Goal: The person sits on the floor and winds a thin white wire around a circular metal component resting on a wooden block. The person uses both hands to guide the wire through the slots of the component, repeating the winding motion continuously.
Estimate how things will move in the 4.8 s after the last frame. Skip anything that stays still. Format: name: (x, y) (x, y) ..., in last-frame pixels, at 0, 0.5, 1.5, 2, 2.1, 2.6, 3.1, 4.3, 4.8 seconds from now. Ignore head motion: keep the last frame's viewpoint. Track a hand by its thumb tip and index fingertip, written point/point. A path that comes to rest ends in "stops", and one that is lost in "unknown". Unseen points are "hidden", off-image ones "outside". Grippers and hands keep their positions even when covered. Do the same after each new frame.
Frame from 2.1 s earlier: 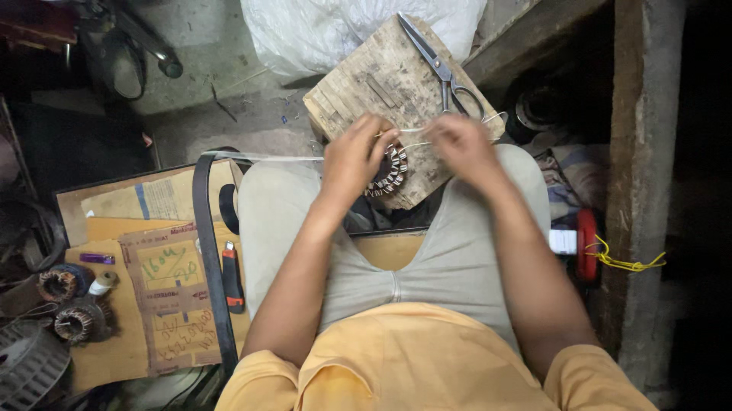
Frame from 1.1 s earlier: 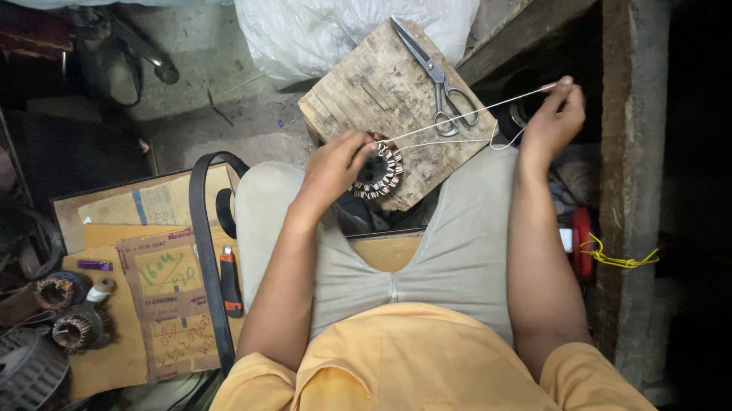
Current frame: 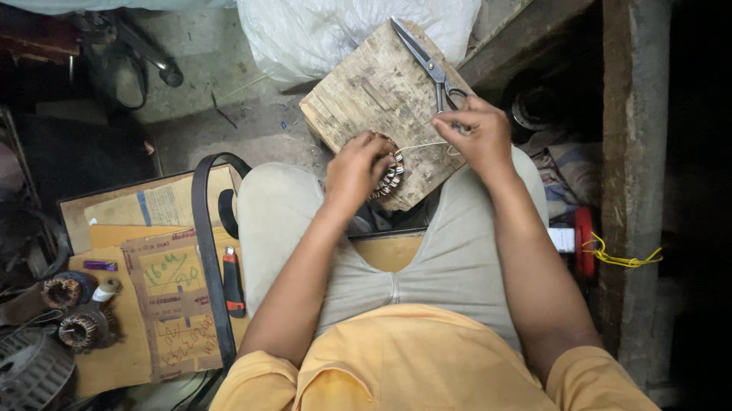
thin white wire: (432, 143) (428, 143) (419, 145) (414, 148) (412, 153) (272, 185) (312, 192) (176, 174) (155, 185)
left hand: (391, 158)/(389, 149) (394, 158)/(395, 150) (383, 163)/(385, 151) (377, 151)/(374, 144) (349, 146)/(347, 142) outside (384, 170)/(377, 139) unknown
right hand: (434, 125)/(436, 115) (430, 126)/(437, 121) (417, 136)/(414, 137) (413, 144)/(415, 138) (424, 140)/(424, 142) (442, 147)/(420, 125) (426, 141)/(414, 128) (427, 148)/(413, 139) (408, 156)/(405, 147)

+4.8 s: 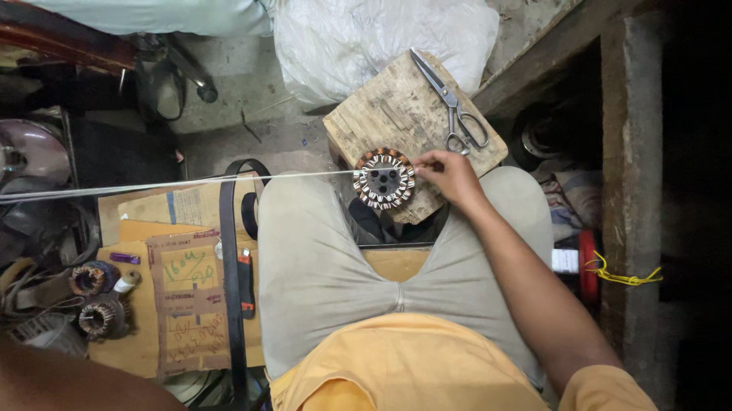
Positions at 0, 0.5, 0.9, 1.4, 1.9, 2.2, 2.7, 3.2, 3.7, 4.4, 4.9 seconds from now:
thin white wire: (183, 183) (181, 199) (257, 138) (444, 146) (439, 144) (437, 141) (427, 144) (414, 149) (413, 149) (421, 147) (433, 140)
right hand: (417, 173)/(415, 164) (391, 194)/(391, 183) (465, 159)/(472, 151) (520, 108)/(523, 102) (493, 124)/(503, 108) (420, 176)/(421, 166) (413, 172)/(417, 164) (414, 169)/(414, 161) (414, 170)/(415, 162) (442, 164)/(449, 161) (412, 156)/(411, 141)

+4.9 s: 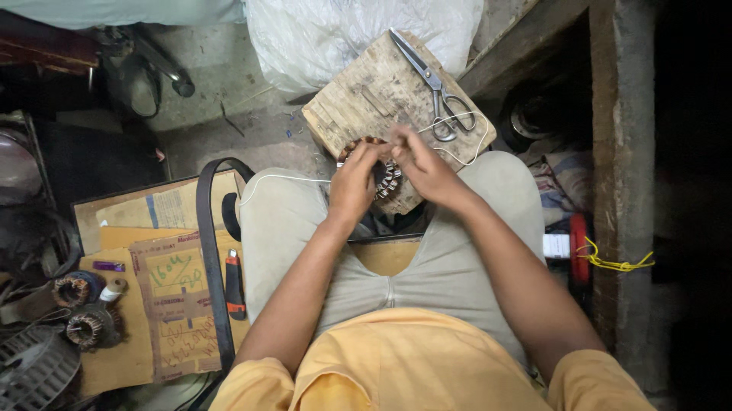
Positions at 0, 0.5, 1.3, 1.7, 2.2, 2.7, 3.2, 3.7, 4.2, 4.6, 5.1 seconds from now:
thin white wire: (421, 130) (440, 144) (462, 126) (449, 145) (437, 141) (437, 144) (437, 141) (464, 137) (471, 135) (430, 161) (432, 156)
left hand: (369, 166)/(386, 146) (381, 155)/(381, 146) (379, 153)/(376, 150) (379, 153)/(376, 151) (380, 149)/(377, 146) (383, 151)/(380, 148) (386, 157)/(386, 151) (395, 162)/(395, 153) (393, 159)/(394, 151) (382, 151)/(384, 146) (390, 163)/(393, 152)
right hand: (400, 147)/(399, 132) (512, 104)/(517, 93) (559, 92)/(545, 102) (507, 106)/(511, 98) (404, 174)/(410, 164) (402, 166)/(411, 162) (413, 163)/(414, 156) (409, 155)/(407, 130) (411, 153)/(415, 143) (425, 145)/(429, 137) (422, 140)/(428, 135)

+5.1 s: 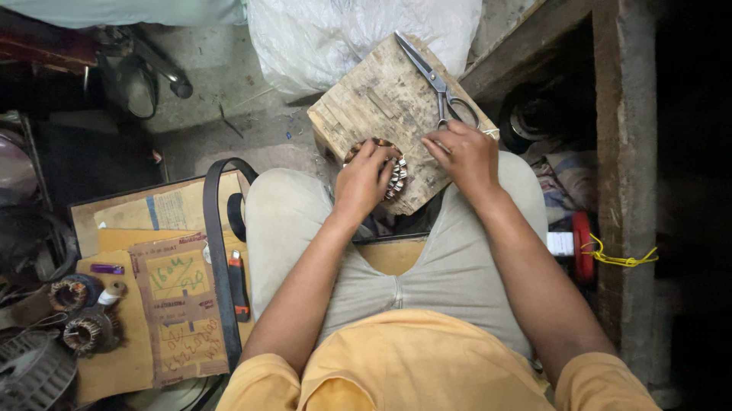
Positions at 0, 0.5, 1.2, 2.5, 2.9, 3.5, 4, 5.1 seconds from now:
thin white wire: (435, 156) (433, 156) (427, 161) (292, 196) (300, 200) (335, 199) (308, 204) (235, 183)
left hand: (392, 164)/(395, 153) (391, 168)/(402, 157) (386, 167)/(397, 151) (38, 213)/(19, 203) (373, 174)/(366, 153) (312, 176)/(307, 175) (383, 166)/(382, 158) (59, 222)/(82, 241)
right hand: (425, 141)/(430, 136) (438, 134)/(444, 127) (421, 144)/(425, 137) (444, 146)/(424, 144) (431, 153)/(423, 124) (448, 122)/(433, 125) (432, 142)/(421, 140) (408, 163)/(406, 159)

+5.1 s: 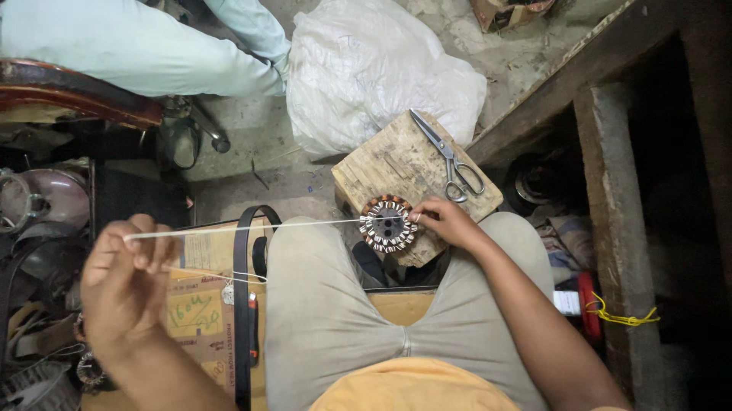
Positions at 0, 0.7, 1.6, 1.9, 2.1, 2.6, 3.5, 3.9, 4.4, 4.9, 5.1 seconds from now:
thin white wire: (263, 226) (318, 235) (308, 240) (308, 241) (309, 240) (320, 238) (315, 239) (315, 241) (317, 242) (316, 237) (399, 190)
left hand: (129, 245)/(141, 262) (402, 223)/(396, 203) (394, 217)/(386, 209) (395, 223)/(388, 215) (395, 225)/(392, 222) (393, 221)/(387, 220) (393, 216)/(375, 224) (394, 214)/(371, 228) (390, 212)/(388, 228) (383, 205)/(362, 218) (376, 194)/(362, 208)
right hand: (413, 220)/(412, 216) (418, 212)/(418, 211) (416, 213)/(418, 209) (417, 213)/(418, 208) (418, 213)/(419, 208) (419, 218)/(422, 212) (419, 221)/(418, 213) (419, 221)/(419, 213) (413, 225)/(412, 216) (414, 220)/(414, 217) (452, 186)/(451, 185)

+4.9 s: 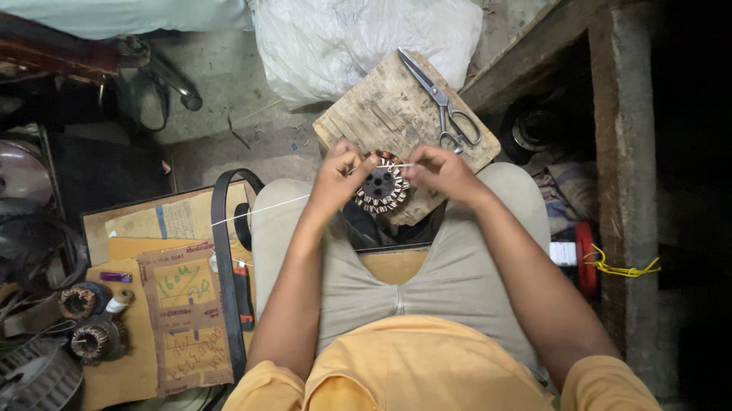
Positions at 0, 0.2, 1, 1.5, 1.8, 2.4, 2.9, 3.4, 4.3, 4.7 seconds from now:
thin white wire: (300, 199) (389, 141) (322, 183) (439, 144) (427, 166) (446, 141) (440, 163) (453, 141) (418, 171) (422, 170)
left hand: (372, 159)/(349, 174) (363, 147)/(348, 164) (398, 166)/(394, 162) (388, 164)/(384, 159) (402, 173)/(398, 170) (385, 165)/(382, 162) (398, 169)/(396, 165) (383, 165)/(381, 160) (392, 168)/(391, 165) (388, 172)/(390, 164)
right hand: (407, 174)/(407, 171) (449, 133)/(447, 132) (419, 154)/(414, 134) (506, 111)/(512, 117) (452, 130)/(454, 124) (502, 110)/(511, 127) (428, 146)/(427, 134) (472, 125)/(476, 134) (411, 160)/(409, 152) (426, 155)/(428, 147)

